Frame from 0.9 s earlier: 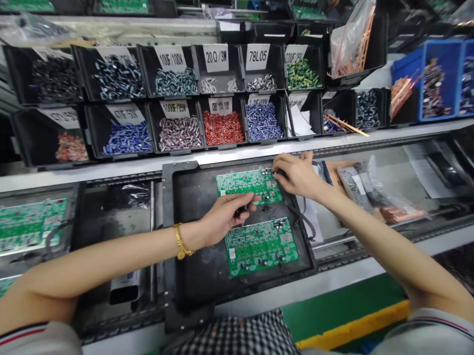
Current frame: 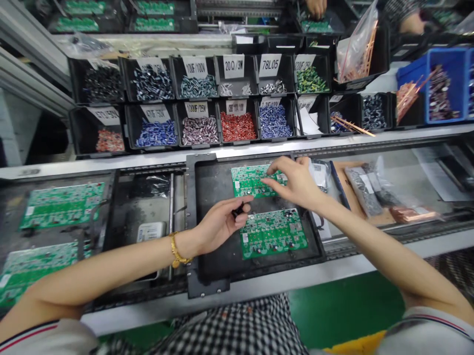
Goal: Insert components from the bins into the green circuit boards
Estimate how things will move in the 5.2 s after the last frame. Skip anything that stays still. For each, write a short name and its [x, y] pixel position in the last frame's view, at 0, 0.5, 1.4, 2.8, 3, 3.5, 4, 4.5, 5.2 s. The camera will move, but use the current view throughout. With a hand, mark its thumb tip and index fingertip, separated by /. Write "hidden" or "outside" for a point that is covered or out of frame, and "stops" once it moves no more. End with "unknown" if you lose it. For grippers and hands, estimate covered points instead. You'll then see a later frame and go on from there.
black tray with two green circuit boards: [44, 242] [44, 242] [44, 242] [44, 242] [44, 242] [44, 242] [69, 240] [123, 234] [241, 219]
handful of black capacitors: [238, 210] [236, 197] [234, 209] [267, 228] [264, 230] hidden hidden hidden hidden
left hand: [244, 201]/[255, 198] [241, 190]/[239, 175] [238, 204]/[241, 211] [272, 224]/[276, 233] [271, 222]/[274, 235] [187, 276]/[189, 267] [162, 269]/[155, 276] [212, 269]/[194, 273] [214, 214]/[227, 217]
right hand: [265, 178]/[270, 177] [240, 197]/[236, 198] [238, 187]/[238, 190] [297, 215]/[298, 215] [296, 216]/[299, 216] [252, 244]/[254, 244] [249, 243]/[250, 242] [248, 246]/[256, 246] [279, 199]/[269, 180]

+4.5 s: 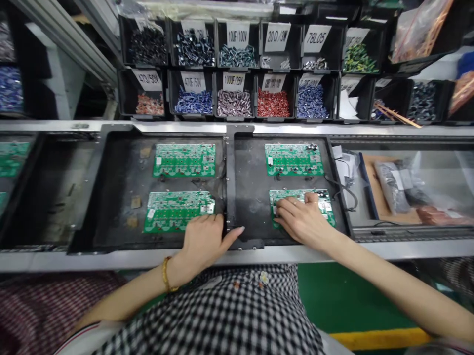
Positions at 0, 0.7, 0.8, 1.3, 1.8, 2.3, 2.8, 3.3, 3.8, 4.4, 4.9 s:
black tray with two green circuit boards: [159, 189] [269, 197] stops
left hand: [244, 228]/[223, 232] [255, 173]/[268, 178] [264, 163]/[278, 174] [166, 78]/[167, 90] [153, 79]/[147, 80] [236, 124]/[239, 122] [265, 155]/[272, 157] [262, 151]/[259, 158] [252, 149]/[256, 151] [206, 106]/[205, 105] [173, 51]/[184, 60]
right hand: [277, 214]/[283, 217] [312, 174]/[304, 154] [305, 168]/[300, 157] [261, 157]/[260, 161] [255, 159]/[257, 162] [256, 156]/[261, 159] [284, 146]/[273, 152] [259, 138]/[259, 143] [258, 141]/[255, 147] [261, 183]/[262, 189] [262, 185]/[262, 190]

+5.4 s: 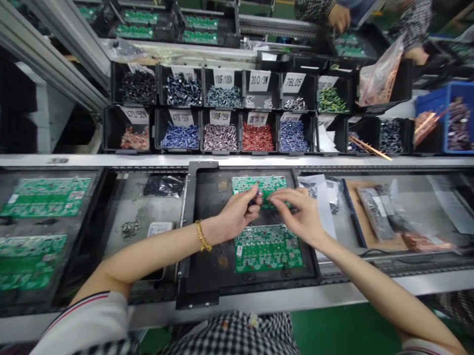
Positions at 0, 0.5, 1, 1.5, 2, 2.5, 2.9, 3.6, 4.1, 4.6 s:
handful of blue capacitors: [257, 197] [266, 222] [264, 219] [266, 217] [277, 219] [276, 220] [276, 216] [286, 221] [281, 227] hidden
left hand: [260, 184]/[259, 197] [269, 213]/[279, 216] [267, 218]/[273, 220] [268, 212]/[276, 217] [280, 213]/[284, 221] [275, 211]/[283, 221] [279, 204]/[282, 222] [292, 214]/[296, 227] [275, 203]/[277, 218] [193, 135]/[192, 130]
right hand: [270, 203]/[264, 207] [277, 198]/[276, 201] [266, 199]/[264, 203] [272, 209]/[272, 212] [284, 198]/[282, 202] [285, 200]/[279, 203] [282, 201]/[280, 204] [299, 199]/[295, 202] [292, 231]/[289, 232] [278, 257]/[274, 263]

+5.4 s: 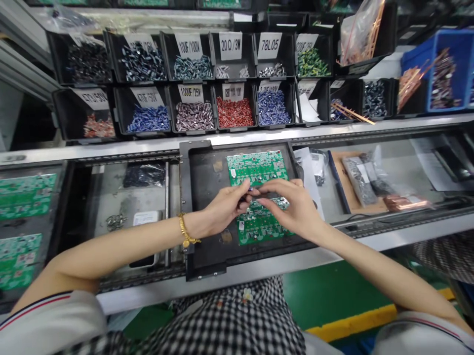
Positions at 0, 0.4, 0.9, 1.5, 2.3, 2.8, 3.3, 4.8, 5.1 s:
few blue capacitors: [250, 194] [251, 203] [256, 197] [267, 207] hidden hidden hidden hidden hidden
handful of brown capacitors: hidden hidden hidden hidden [195, 106] [224, 123] [275, 204] [277, 219] [283, 216]
left hand: [258, 182]/[258, 198] [256, 198]/[263, 198] [259, 192]/[269, 190] [274, 199]/[275, 220] [198, 95]/[202, 100] [225, 109]/[232, 118] [290, 184]/[277, 201] [289, 205]/[286, 215] [293, 210]/[288, 218]
right hand: [260, 199]/[261, 197] [277, 209]/[277, 210] [274, 227]/[277, 231] [273, 215]/[274, 213] [295, 226]/[290, 229] [298, 226]/[293, 232] [282, 200]/[280, 200] [290, 207]/[288, 207] [298, 197]/[290, 203]

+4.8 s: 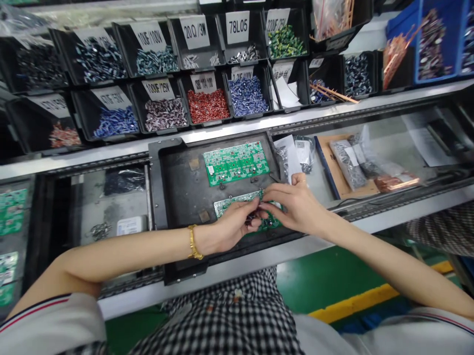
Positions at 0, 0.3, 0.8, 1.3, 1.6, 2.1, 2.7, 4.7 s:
handful of brown capacitors: [253, 214] [259, 210] [255, 206] [250, 205] [239, 180] [230, 163] [229, 165] hidden
left hand: [264, 198]/[262, 209] [268, 203]/[265, 212] [262, 199]/[260, 208] [260, 194]/[259, 206] [244, 167]/[252, 171] [237, 153]/[244, 152] [233, 146]/[239, 162] [59, 21]/[71, 3]
right hand: [265, 201]/[266, 200] [276, 189]/[271, 195] [277, 190]/[271, 195] [263, 197]/[265, 197] [255, 146]/[252, 150] [253, 141]/[251, 146] [250, 143]/[252, 147] [234, 85]/[232, 92]

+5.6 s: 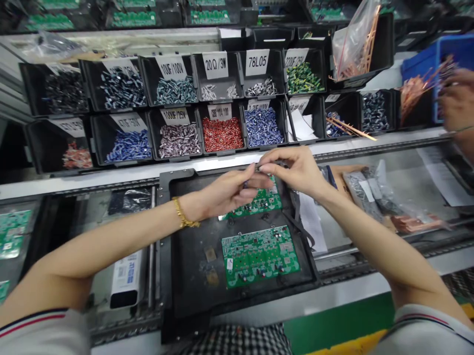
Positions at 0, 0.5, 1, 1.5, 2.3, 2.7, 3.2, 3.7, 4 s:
few black capacitors: hidden hidden [71, 65] [247, 209] [265, 253] [266, 248] [269, 242] [271, 239] [263, 255]
right hand: [264, 167]/[263, 168] [268, 172]/[266, 178] [268, 173]/[267, 177] [270, 173]/[268, 179] [288, 225]/[284, 227] [287, 226]/[283, 231] [287, 228]/[283, 231] [288, 236]/[281, 238] [289, 226]/[285, 234]

